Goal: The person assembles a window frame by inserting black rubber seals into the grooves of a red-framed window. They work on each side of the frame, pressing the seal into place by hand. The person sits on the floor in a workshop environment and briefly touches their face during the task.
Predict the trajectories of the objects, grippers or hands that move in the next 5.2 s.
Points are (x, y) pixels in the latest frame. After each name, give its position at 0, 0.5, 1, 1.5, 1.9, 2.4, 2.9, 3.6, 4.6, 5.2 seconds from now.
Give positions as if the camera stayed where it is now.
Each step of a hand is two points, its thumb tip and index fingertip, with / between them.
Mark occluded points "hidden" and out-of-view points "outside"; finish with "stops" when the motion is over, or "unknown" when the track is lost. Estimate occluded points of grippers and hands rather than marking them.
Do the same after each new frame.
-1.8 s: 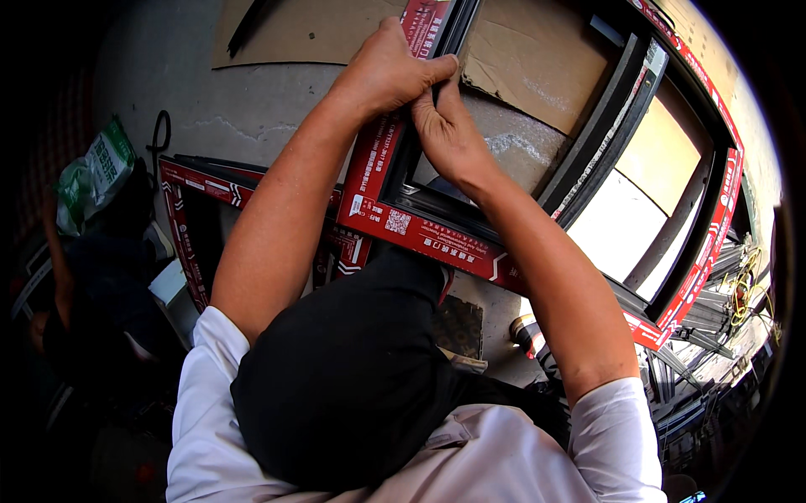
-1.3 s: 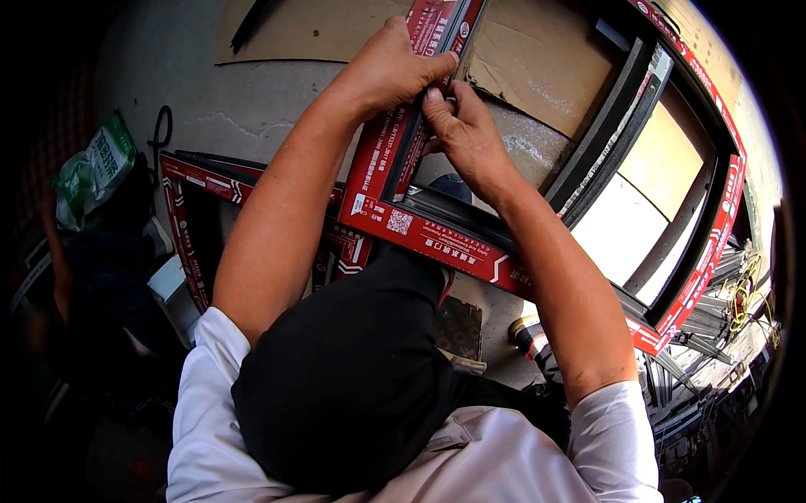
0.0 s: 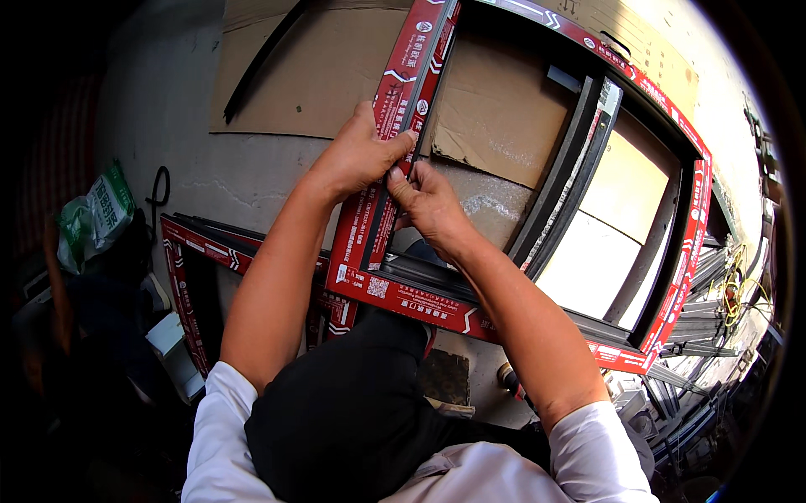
long red and black seal strip: (275, 40) (275, 40) (275, 40) outside outside outside outside (595, 335) (653, 392) (607, 347)
long red and black seal strip: (278, 40) (278, 40) (278, 40) outside outside outside outside (600, 332) (662, 384) (700, 385)
left hand: (413, 133)/(393, 119) (422, 102)/(387, 99) (400, 86)/(375, 86) (297, 47)/(271, 38) (292, 38)/(264, 27) (298, 50)/(286, 49) (341, 41)/(324, 47) (488, 240)/(492, 212) (619, 280)/(595, 265) (587, 207)/(577, 229)
right hand: (387, 169)/(386, 179) (386, 173)/(387, 186) (446, 290)/(460, 273) (483, 335)/(483, 301) (482, 338)/(484, 307) (484, 337)/(483, 307) (473, 330)/(478, 301) (576, 297)/(593, 291) (622, 317)/(586, 312) (676, 310)/(649, 307)

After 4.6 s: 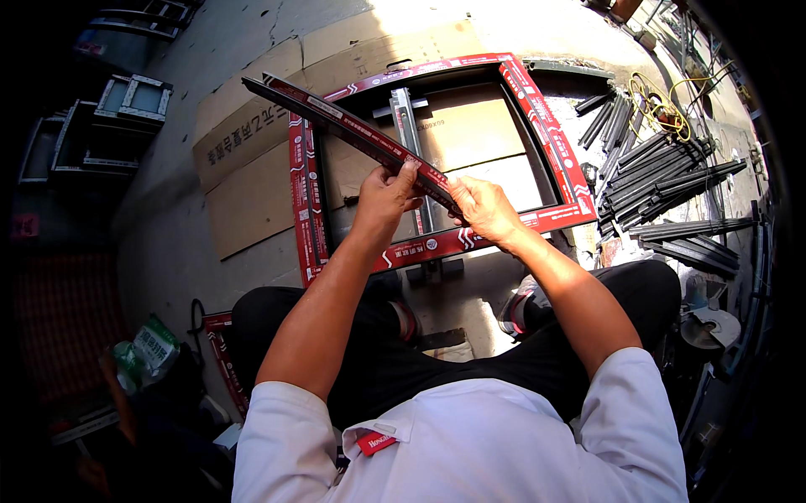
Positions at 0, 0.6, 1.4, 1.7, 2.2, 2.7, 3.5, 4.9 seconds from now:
long red and black seal strip: (390, 157) (387, 177) (427, 216) (426, 226) (425, 229) (424, 231) (463, 222) (424, 230)
long red and black seal strip: (393, 151) (481, 129) (479, 153) (461, 168) (452, 171) (451, 174) (478, 182) (458, 173)
left hand: (410, 161)/(414, 172) (378, 153)/(389, 166) (417, 222)/(419, 212) (422, 230)/(426, 221) (428, 230)/(429, 225) (432, 229)/(432, 227) (426, 230)/(425, 230) (444, 263)/(438, 236)
right hand: (449, 176)/(452, 203) (491, 140)/(497, 164) (514, 185)/(522, 170) (505, 201)/(516, 190) (504, 207)/(520, 203) (503, 211)/(520, 208) (494, 217)/(506, 210) (502, 215)/(508, 212)

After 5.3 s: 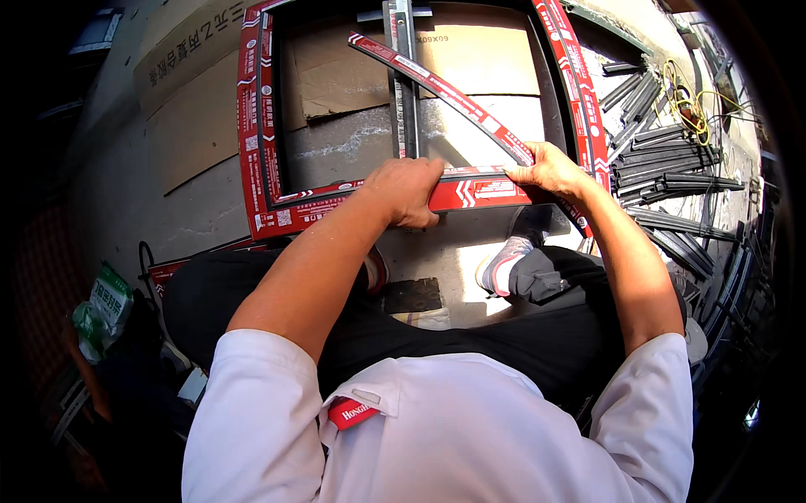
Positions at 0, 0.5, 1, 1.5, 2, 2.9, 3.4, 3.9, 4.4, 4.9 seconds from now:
long red and black seal strip: (422, 177) (437, 175) (439, 177) (437, 178) (454, 173) stops
long red and black seal strip: (491, 126) (460, 125) (444, 132) (440, 94) (451, 104) stops
right hand: (503, 172)/(502, 165) (495, 178)/(494, 167) (499, 182)/(498, 168) (503, 133)/(513, 124) (503, 213)/(513, 168) (507, 212)/(510, 174) (506, 209)/(509, 173) (528, 171)/(532, 178) (541, 185)/(546, 182) (539, 188)/(547, 184)

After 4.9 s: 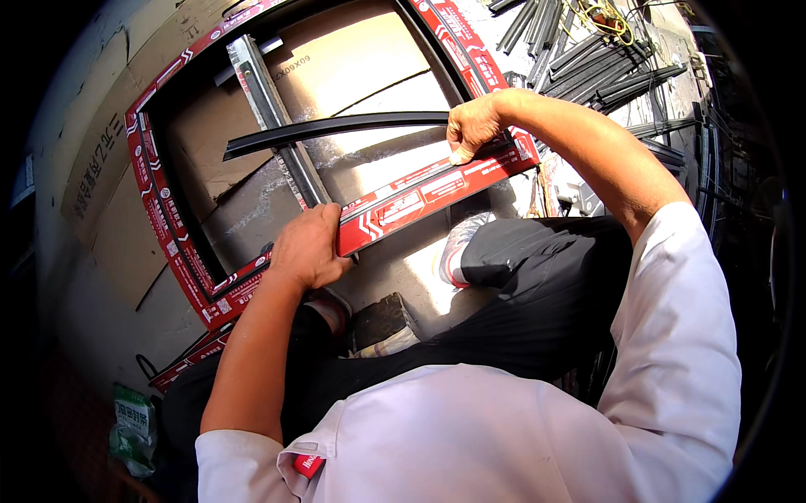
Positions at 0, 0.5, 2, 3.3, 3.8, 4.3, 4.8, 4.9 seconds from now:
long red and black seal strip: (363, 201) (335, 216) (314, 227) (337, 217) (344, 213) stops
left hand: (348, 256)/(334, 221) (311, 268)/(305, 233) (313, 265)/(306, 232) (347, 250)/(331, 216) stops
right hand: (456, 170)/(466, 161) (428, 189)/(445, 183) (343, 226)/(366, 212) (410, 190)/(419, 183) (447, 186)/(452, 178) (447, 186)/(449, 176) (431, 189)/(438, 182) (419, 193)/(425, 187)

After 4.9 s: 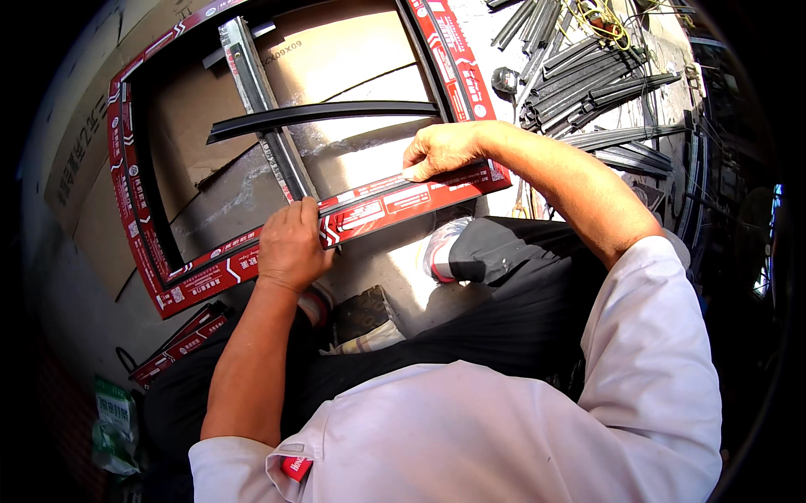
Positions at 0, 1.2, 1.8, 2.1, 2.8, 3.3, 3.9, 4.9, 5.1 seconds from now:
long red and black seal strip: (331, 202) (330, 204) (333, 202) (338, 194) (304, 204) (275, 217) (264, 230) (273, 224) (297, 219)
left hand: (328, 239)/(313, 207) (328, 240)/(316, 206) (331, 241)/(317, 201) (336, 236)/(324, 191) (348, 225)/(331, 198) (349, 218)/(341, 200) (366, 210)/(369, 174) (367, 206)/(356, 191) (353, 224)/(347, 202)
right hand: (407, 184)/(413, 179) (374, 156)/(403, 173) (359, 119)/(364, 69) (398, 32)/outside (322, 182)/(323, 147) (108, 170)/(129, 149) (193, 237)/(208, 219) (229, 226)/(232, 209) (311, 141)/(309, 113)

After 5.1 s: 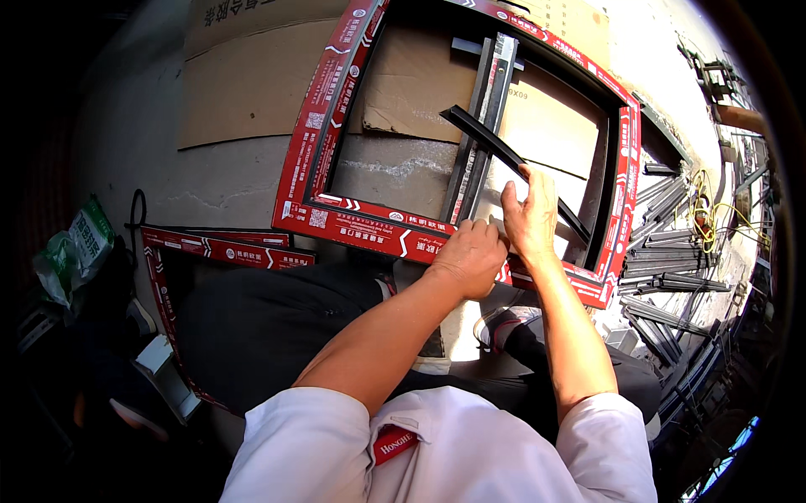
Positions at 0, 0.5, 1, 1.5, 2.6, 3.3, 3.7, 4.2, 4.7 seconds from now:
long red and black seal strip: (447, 230) (475, 237) (485, 239) (473, 242) stops
long red and black seal strip: (523, 167) (513, 176) (496, 161) (497, 171) (529, 75) (526, 61) (535, 62) (529, 65) (521, 49)
left hand: (485, 268)/(491, 248) (478, 279)/(488, 245) (474, 277)/(482, 238) (511, 201)/(497, 177) (512, 48)/(511, 64) (504, 23)/(504, 43) (465, 20)/(451, 28) (370, 38)/(330, 27) (370, 42)/(335, 25)
right hand: (508, 186)/(522, 166) (536, 199)/(537, 191) (512, 182)/(519, 167) (505, 179)/(512, 167) (602, 142)/(619, 149) (611, 118)/(599, 117) (622, 120)/(610, 117) (618, 117)/(607, 116) (606, 86)/(597, 86)

